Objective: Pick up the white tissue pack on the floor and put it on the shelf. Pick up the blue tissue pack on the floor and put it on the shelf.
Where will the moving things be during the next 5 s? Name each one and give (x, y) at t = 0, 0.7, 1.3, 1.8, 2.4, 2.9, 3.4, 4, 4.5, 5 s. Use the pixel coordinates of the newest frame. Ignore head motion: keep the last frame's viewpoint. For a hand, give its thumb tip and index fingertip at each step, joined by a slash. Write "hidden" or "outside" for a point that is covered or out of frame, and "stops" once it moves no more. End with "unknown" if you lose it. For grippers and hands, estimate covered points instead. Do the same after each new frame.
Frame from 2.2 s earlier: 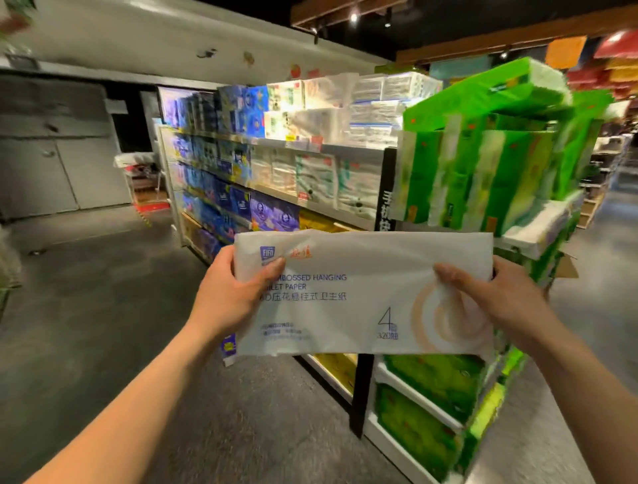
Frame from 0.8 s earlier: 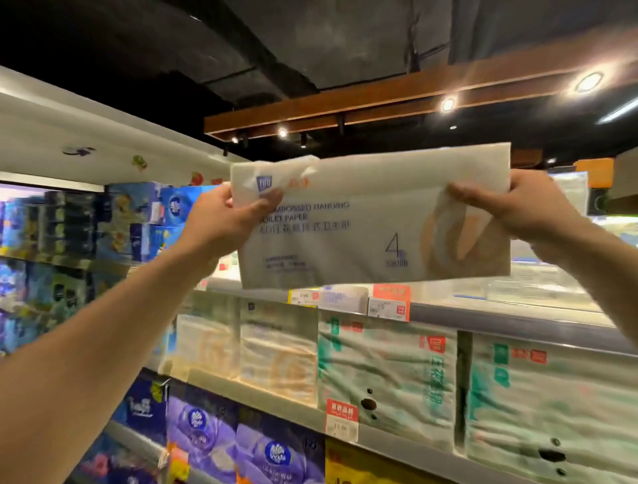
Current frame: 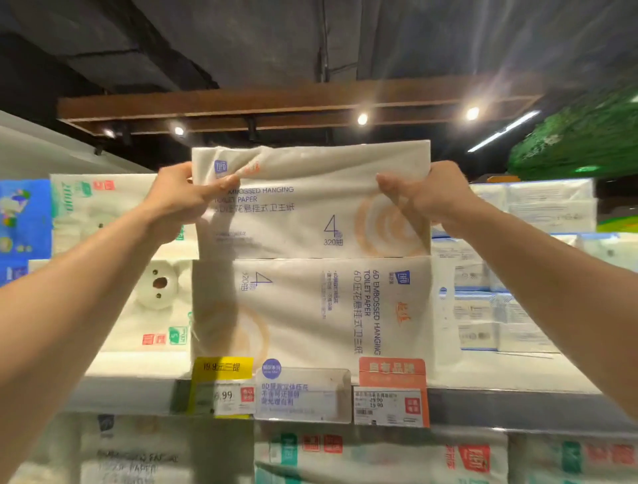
left hand: (242, 176)/(231, 182) (250, 273)/(237, 216) unknown
right hand: (371, 173)/(392, 189) (405, 298)/(463, 244) unknown

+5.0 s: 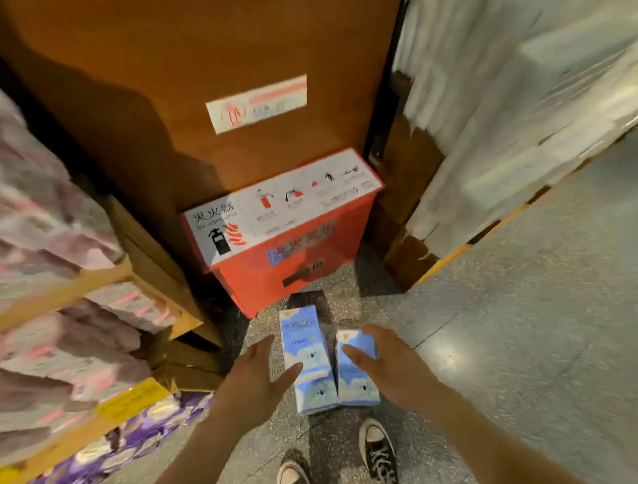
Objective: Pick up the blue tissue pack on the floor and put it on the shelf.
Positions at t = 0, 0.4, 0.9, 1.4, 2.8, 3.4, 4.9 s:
blue koala tissue pack: (304, 342) (304, 342) (305, 345) (313, 322) hidden hidden hidden
left hand: (300, 362)/(272, 329) (300, 333)/(281, 323) (298, 333)/(291, 335) (299, 312)/(284, 305) unknown
right hand: (345, 346)/(360, 324) (316, 331)/(328, 323) (308, 332)/(307, 337) (324, 311)/(321, 299) unknown

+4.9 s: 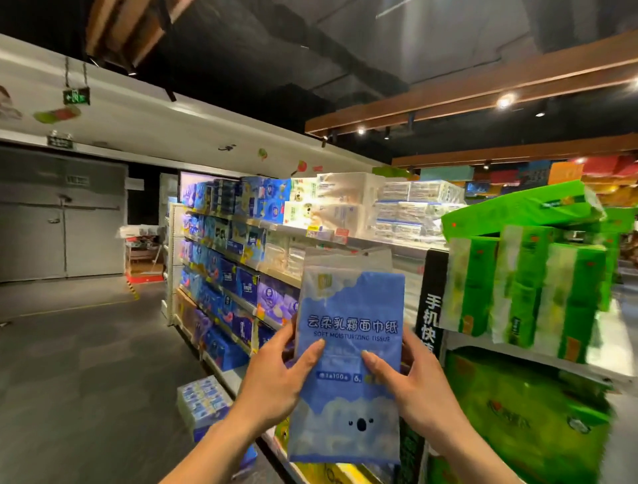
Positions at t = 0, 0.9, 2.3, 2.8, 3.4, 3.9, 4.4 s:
blue koala tissue pack: (349, 359) (377, 207) (393, 216) (393, 216) hidden hidden hidden
left hand: (323, 342)/(321, 318) (356, 208)/(356, 199) (368, 220)/(369, 204) (385, 255)/(406, 240) outside unknown
right hand: (363, 353)/(372, 320) (371, 209)/(375, 201) (373, 218)/(393, 210) (393, 252)/(411, 244) outside unknown

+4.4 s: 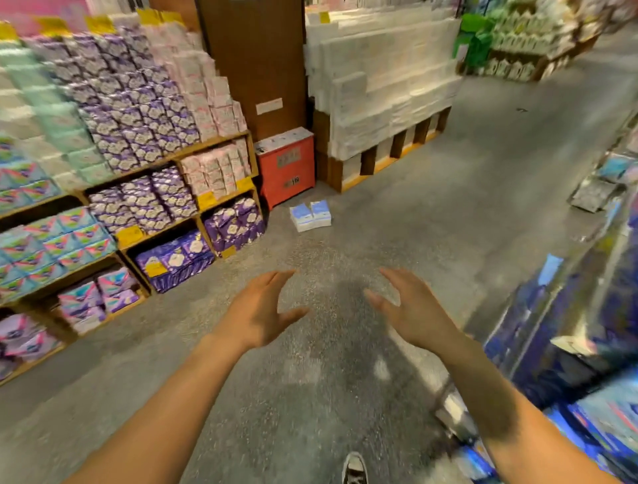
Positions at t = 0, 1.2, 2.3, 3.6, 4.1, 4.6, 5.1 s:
blue koala tissue pack: (320, 213) (320, 213) (320, 213) (310, 152) (294, 87) (268, 78) (230, 106)
left hand: (311, 308)/(291, 272) (303, 117)/(297, 126) (312, 184)/(308, 183) (305, 144)/(304, 151) (288, 85)/(284, 90) (261, 75)/(257, 81) (232, 89)/(220, 97)
right hand: (368, 292)/(379, 266) (324, 122)/(332, 124) (320, 174)/(326, 182) (311, 152)/(312, 150) (294, 84)/(296, 87) (268, 82)/(256, 72) (235, 104)/(222, 105)

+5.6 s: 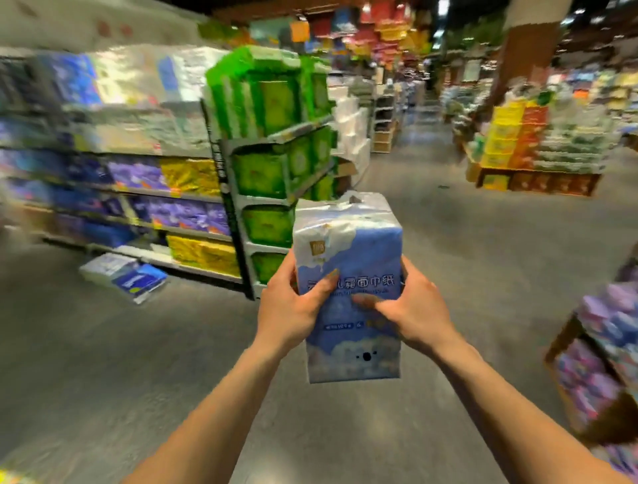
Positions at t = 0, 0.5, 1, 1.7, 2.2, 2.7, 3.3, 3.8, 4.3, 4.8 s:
blue koala tissue pack: (350, 291) (215, 185) (158, 135) (157, 94) (174, 58) (196, 73) (204, 79) (206, 78) (206, 78) hidden
left hand: (340, 272)/(321, 253) (202, 171)/(182, 157) (144, 123)/(130, 107) (146, 91)/(137, 79) (157, 63)/(152, 50) (180, 74)/(175, 72) (179, 80)/(171, 61) (174, 100)/(177, 84) (170, 118)/(189, 108) (167, 154)/(195, 148)
right hand: (354, 299)/(370, 267) (218, 186)/(222, 165) (155, 134)/(162, 122) (152, 92)/(157, 85) (161, 64)/(166, 54) (184, 74)/(186, 68) (180, 79)/(198, 74) (177, 90)/(186, 80) (171, 112)/(190, 104) (159, 153)/(183, 157)

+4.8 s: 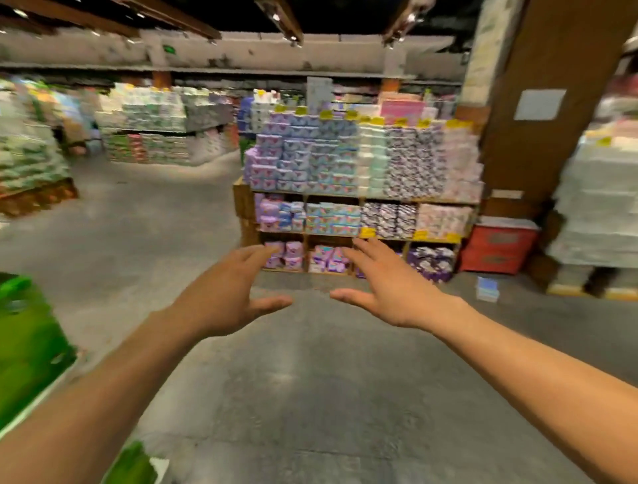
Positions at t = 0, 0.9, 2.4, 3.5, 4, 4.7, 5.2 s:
blue koala tissue pack: (487, 289) (487, 289) (487, 289) (487, 289) (492, 290) (500, 270) (522, 215)
left hand: (301, 301)/(282, 244) (439, 241)/(441, 227) (522, 198)/(518, 201) (495, 270)/(485, 271) (487, 284)/(481, 283) (498, 263)/(494, 266) (521, 211)/(516, 214)
right hand: (336, 289)/(342, 246) (464, 250)/(485, 252) (538, 206)/(547, 212) (499, 278)/(503, 279) (494, 284)/(497, 291) (504, 267)/(502, 270) (527, 212)/(526, 214)

